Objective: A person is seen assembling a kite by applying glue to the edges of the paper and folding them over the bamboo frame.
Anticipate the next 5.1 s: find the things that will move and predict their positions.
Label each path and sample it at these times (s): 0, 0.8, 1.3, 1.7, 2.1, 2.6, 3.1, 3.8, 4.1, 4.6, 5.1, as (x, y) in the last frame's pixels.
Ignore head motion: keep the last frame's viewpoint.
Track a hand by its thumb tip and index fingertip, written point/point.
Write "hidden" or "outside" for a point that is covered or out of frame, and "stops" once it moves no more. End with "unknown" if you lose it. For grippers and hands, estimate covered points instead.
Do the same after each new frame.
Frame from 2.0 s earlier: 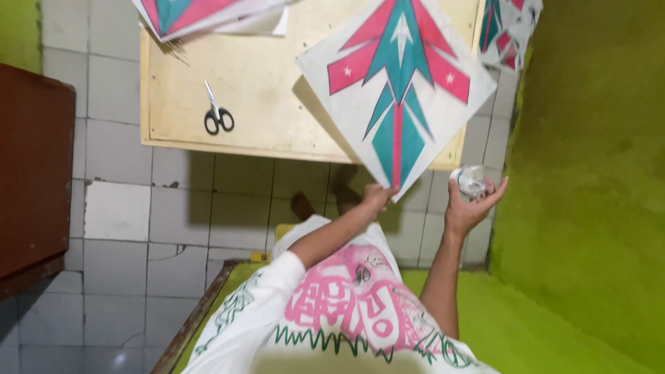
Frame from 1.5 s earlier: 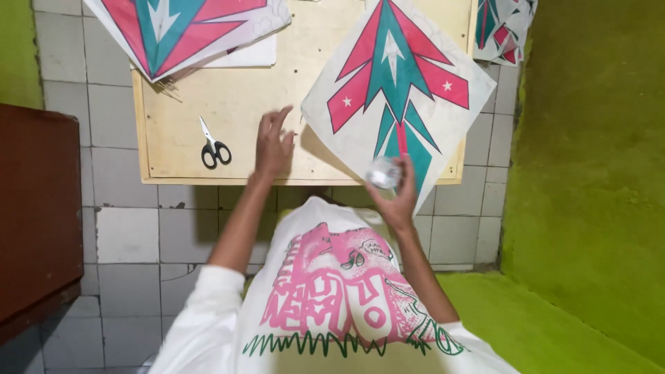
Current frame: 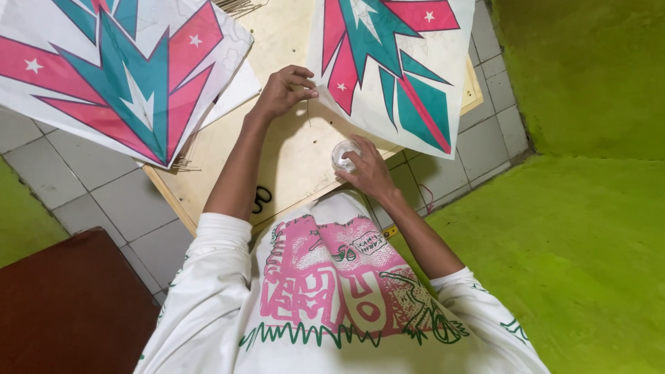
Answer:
right hand: (338, 172)/(344, 158) (317, 151)/(321, 132) (300, 144)/(307, 122) (299, 141)/(307, 118) (328, 141)/(328, 131) (353, 174)/(350, 162) (352, 174)/(349, 162) (343, 164)/(347, 148) (305, 145)/(305, 121) (307, 146)/(307, 126) (309, 147)/(311, 137)

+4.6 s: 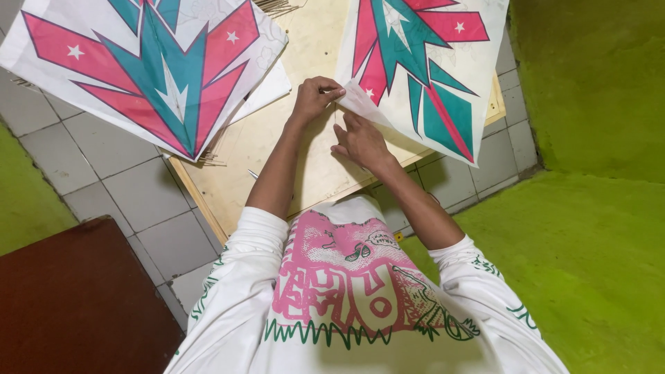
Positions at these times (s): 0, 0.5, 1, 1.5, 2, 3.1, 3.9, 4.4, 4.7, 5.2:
left hand: (347, 91)/(344, 88) (347, 92)/(345, 89) (330, 112)/(336, 109) (336, 119)/(335, 108) (341, 126)/(338, 110) (343, 146)/(340, 131) stops
right hand: (333, 148)/(334, 128) (336, 149)/(338, 139) (384, 138)/(395, 111) (358, 183)/(374, 140) (360, 130)/(368, 104) (355, 145)/(335, 122) (352, 120)/(340, 94) (359, 88)/(353, 58) (369, 74)/(366, 44) (382, 57)/(383, 26)

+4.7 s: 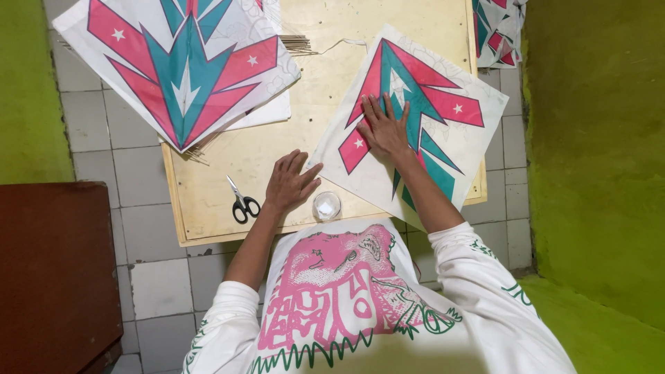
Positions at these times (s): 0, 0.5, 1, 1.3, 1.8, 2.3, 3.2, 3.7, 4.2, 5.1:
left hand: (320, 181)/(321, 167) (320, 180)/(321, 167) (320, 182)/(322, 167) (320, 181)/(322, 167) (318, 181)/(319, 169) (318, 181)/(316, 169) (323, 162)/(292, 130) stops
right hand: (356, 124)/(361, 98) (372, 113)/(380, 88) (350, 142)/(350, 117) (325, 173)/(315, 153) (332, 180)/(315, 160) (334, 183)/(313, 168) (324, 155)/(338, 118) (317, 157)/(332, 115) stops

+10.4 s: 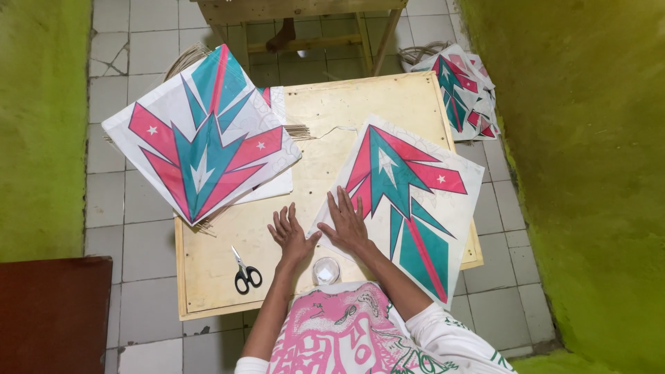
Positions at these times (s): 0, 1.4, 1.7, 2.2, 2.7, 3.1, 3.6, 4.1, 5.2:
left hand: (323, 234)/(293, 205) (322, 235)/(293, 205) (323, 234)/(293, 205) (322, 235)/(293, 205) (323, 235)/(293, 205) (324, 230)/(292, 206) (300, 223)/(284, 210) (315, 258)/(293, 238) (321, 237)/(304, 223)
right hand: (316, 224)/(326, 193) (318, 223)/(325, 196) (317, 225)/(325, 196) (316, 226)/(325, 197) (317, 225)/(328, 195) (318, 225)/(329, 193) (407, 232)/(426, 220) (447, 291)/(462, 291) (420, 284)/(432, 278)

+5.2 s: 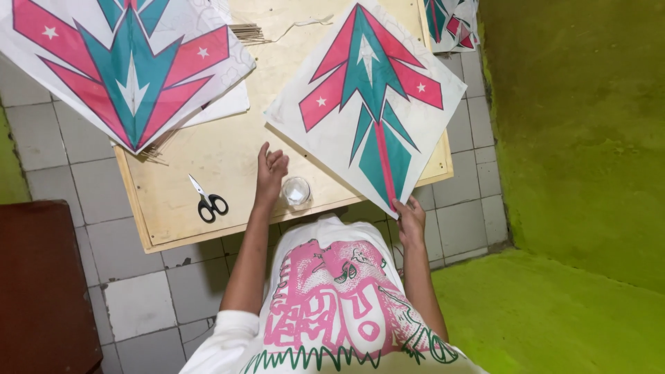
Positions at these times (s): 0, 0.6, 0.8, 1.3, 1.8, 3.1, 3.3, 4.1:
left hand: (286, 157)/(266, 144) (254, 119)/(251, 114) (261, 124)/(253, 119) (304, 164)/(282, 139) (348, 234)/(351, 209) (350, 213)/(346, 215) (349, 214)/(345, 215) (353, 212)/(349, 211)
right hand: (390, 198)/(403, 193) (376, 207)/(389, 199) (365, 204)/(380, 194) (384, 203)/(397, 197) (389, 206)/(401, 200) (352, 207)/(351, 208) (348, 206)/(351, 210) (357, 203)/(365, 204)

